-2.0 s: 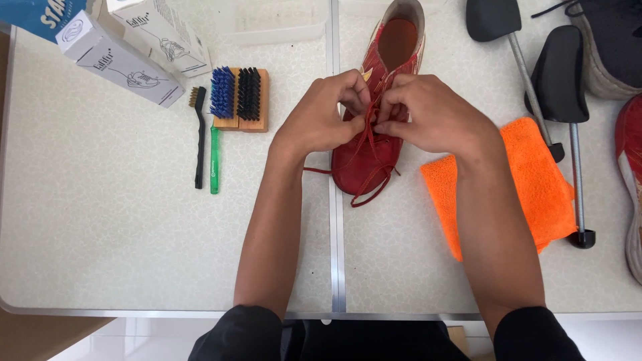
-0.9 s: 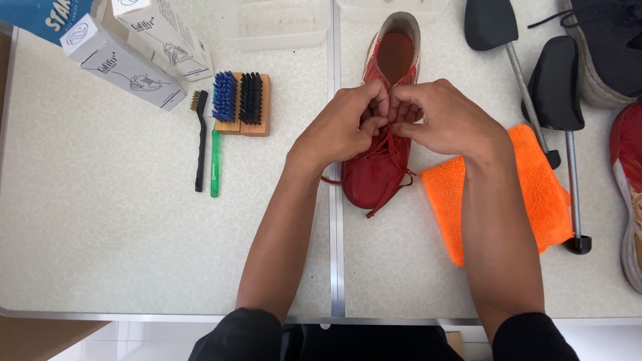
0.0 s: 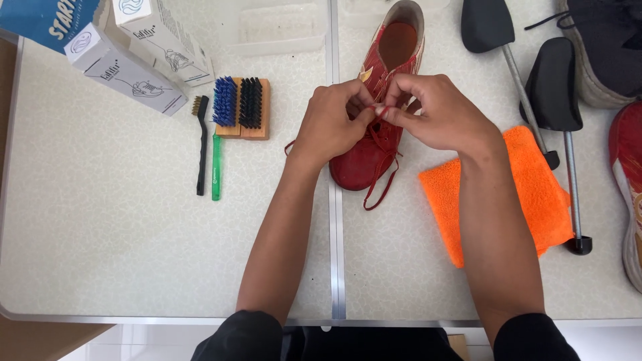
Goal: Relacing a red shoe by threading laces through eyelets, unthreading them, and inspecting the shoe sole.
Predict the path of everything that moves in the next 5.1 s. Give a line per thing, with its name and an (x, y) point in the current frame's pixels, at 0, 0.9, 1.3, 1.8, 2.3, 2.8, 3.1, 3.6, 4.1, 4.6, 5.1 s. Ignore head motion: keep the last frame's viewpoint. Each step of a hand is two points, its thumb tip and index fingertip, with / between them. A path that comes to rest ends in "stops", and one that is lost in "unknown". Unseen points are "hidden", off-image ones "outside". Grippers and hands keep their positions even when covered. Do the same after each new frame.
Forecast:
red shoe with gold markings: (381, 97) (384, 105) (383, 106) (383, 107) (383, 107) (383, 108) (383, 108) (382, 107) (384, 107) (382, 110) (378, 114)
red shoelace: (380, 132) (382, 138) (384, 136) (387, 134) (386, 135) (386, 133) (385, 134) (386, 141) (387, 142) (388, 146) (377, 152)
left hand: (373, 110)/(373, 112) (374, 129)/(362, 115) (393, 116)/(378, 99) (388, 107)/(379, 101) (367, 110)/(379, 102) (388, 108)/(372, 102) (394, 108)/(393, 98) (401, 122)/(400, 117) (377, 94)/(399, 83) (392, 120)/(400, 107) (388, 122)/(394, 110)
right hand: (382, 111)/(388, 115) (405, 112)/(405, 113) (394, 118)/(384, 98) (389, 103)/(390, 98) (402, 91)/(383, 84) (390, 110)/(386, 93) (386, 107)/(393, 97) (379, 127)/(385, 127) (393, 122)/(381, 118) (402, 126)/(394, 126) (402, 141)/(389, 138)

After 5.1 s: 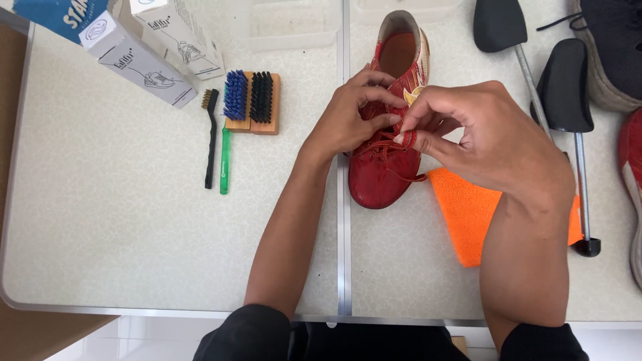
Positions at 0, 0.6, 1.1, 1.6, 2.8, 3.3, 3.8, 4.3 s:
red shoelace: (391, 146) (396, 139) (379, 151) (392, 134) (393, 143) (394, 136) (390, 145) (386, 152)
left hand: (400, 119)/(407, 106) (395, 109)/(397, 65) (356, 153)/(355, 134) (386, 103)/(379, 92) (401, 135)/(393, 125) (391, 117)/(394, 100) (362, 126)/(361, 120) (373, 139)/(381, 132)
right hand: (417, 136)/(404, 133) (427, 107)/(427, 55) (390, 174)/(386, 153) (405, 113)/(385, 110) (424, 74)/(424, 85) (422, 66)/(421, 71) (404, 99)/(402, 103) (408, 130)/(406, 126)

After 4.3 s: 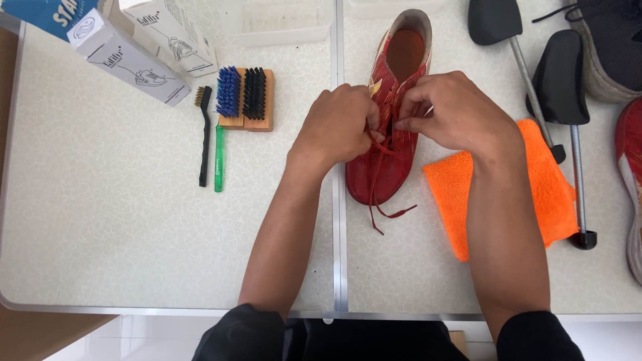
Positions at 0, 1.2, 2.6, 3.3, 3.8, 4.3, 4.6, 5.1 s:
red shoelace: (382, 147) (396, 140) (400, 148) (394, 144) (393, 151) (395, 168) (397, 160) (404, 155)
left hand: (369, 134)/(377, 127) (375, 129)/(368, 135) (379, 142)/(395, 127) (382, 142)/(393, 129) (381, 146)/(395, 127) (377, 135)/(391, 114) (376, 131)/(389, 114) (381, 136)/(381, 124)
right hand: (404, 124)/(402, 121) (478, 86)/(438, 97) (419, 95)/(400, 90) (407, 99)/(389, 96) (409, 103)/(390, 114) (381, 141)/(393, 139) (381, 129)/(389, 144) (386, 122)/(391, 139)

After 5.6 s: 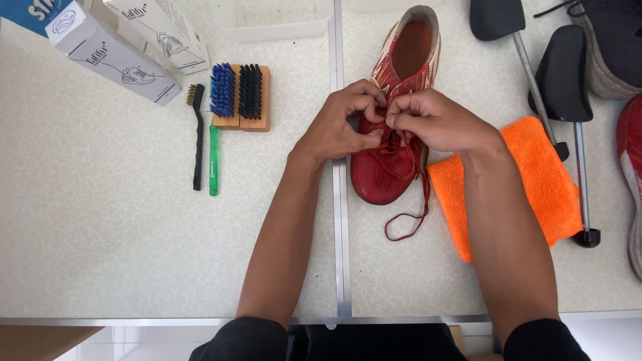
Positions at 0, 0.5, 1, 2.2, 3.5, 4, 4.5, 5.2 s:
red shoe with gold markings: (396, 106) (397, 105) (397, 105) (408, 98) (393, 105) (391, 107) (391, 106) (399, 109)
red shoelace: (404, 153) (403, 154) (389, 136) (401, 165) (397, 155) (376, 156) (371, 158) (389, 157)
left hand: (379, 136)/(381, 126) (380, 137)/(376, 129) (391, 127)/(397, 116) (405, 144)/(413, 91) (391, 121)/(369, 82) (385, 116)/(377, 74) (380, 116)/(397, 88) (378, 109)/(407, 96)
right hand: (394, 120)/(391, 136) (379, 101)/(385, 122) (407, 88)/(387, 87) (414, 152)/(411, 124) (401, 153)/(408, 149) (403, 139)/(393, 138) (386, 152)/(386, 150) (421, 132)/(419, 130)

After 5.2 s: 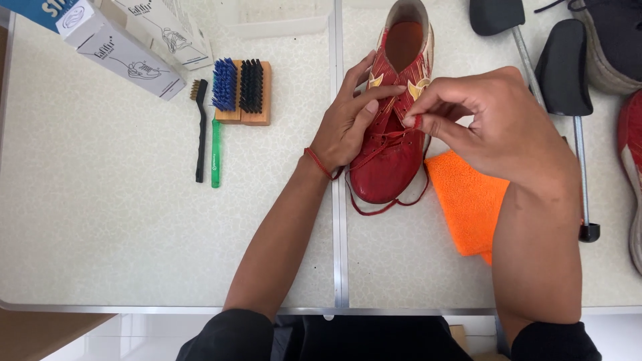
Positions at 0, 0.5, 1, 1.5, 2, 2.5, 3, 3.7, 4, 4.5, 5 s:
red shoelace: (382, 146) (377, 152) (375, 157) (379, 158) (379, 160) (383, 163) (400, 161) (401, 141) (402, 136) (379, 148) (374, 149)
left hand: (373, 101)/(402, 89) (368, 103)/(409, 95) (381, 109)/(406, 93) (384, 108)/(408, 94) (385, 107)/(407, 93) (395, 124)/(408, 97) (400, 126)/(409, 94) (396, 125)/(403, 86) (390, 126)/(403, 85) (392, 124)/(407, 90) (386, 126)/(406, 89)
right hand: (413, 122)/(412, 120) (407, 127)/(404, 129) (402, 152)/(402, 155) (402, 156)/(413, 155) (399, 149)/(388, 148) (400, 163)/(408, 163) (420, 186)/(419, 156) (411, 84)/(422, 79) (399, 91)/(423, 89) (399, 137)/(406, 121) (412, 130)/(418, 134)

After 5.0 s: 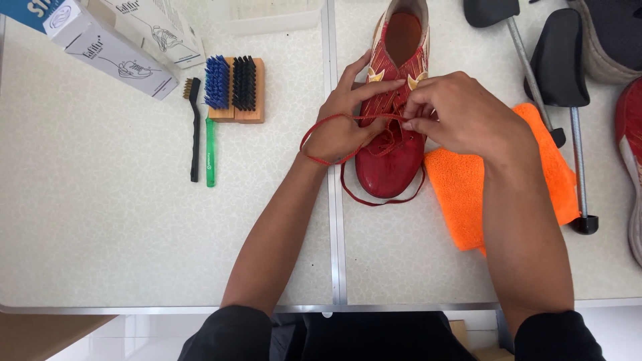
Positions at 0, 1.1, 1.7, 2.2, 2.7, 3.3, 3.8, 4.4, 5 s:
red shoelace: (369, 144) (365, 167) (365, 169) (362, 184) (362, 184) (362, 181) (362, 176) (363, 174) (354, 179)
left hand: (382, 121)/(400, 83) (383, 113)/(398, 83) (387, 114)/(399, 83) (384, 114)/(400, 84) (385, 113)/(398, 82) (373, 147)/(400, 83) (369, 148)/(402, 82) (375, 150)/(406, 87) (376, 113)/(384, 60)
right hand: (407, 125)/(413, 129) (396, 139)/(393, 143) (406, 144)/(405, 149) (387, 142)/(395, 140) (392, 138)/(396, 143) (393, 133)/(393, 140) (401, 131)/(395, 139) (395, 127)/(412, 139) (371, 135)/(384, 142)

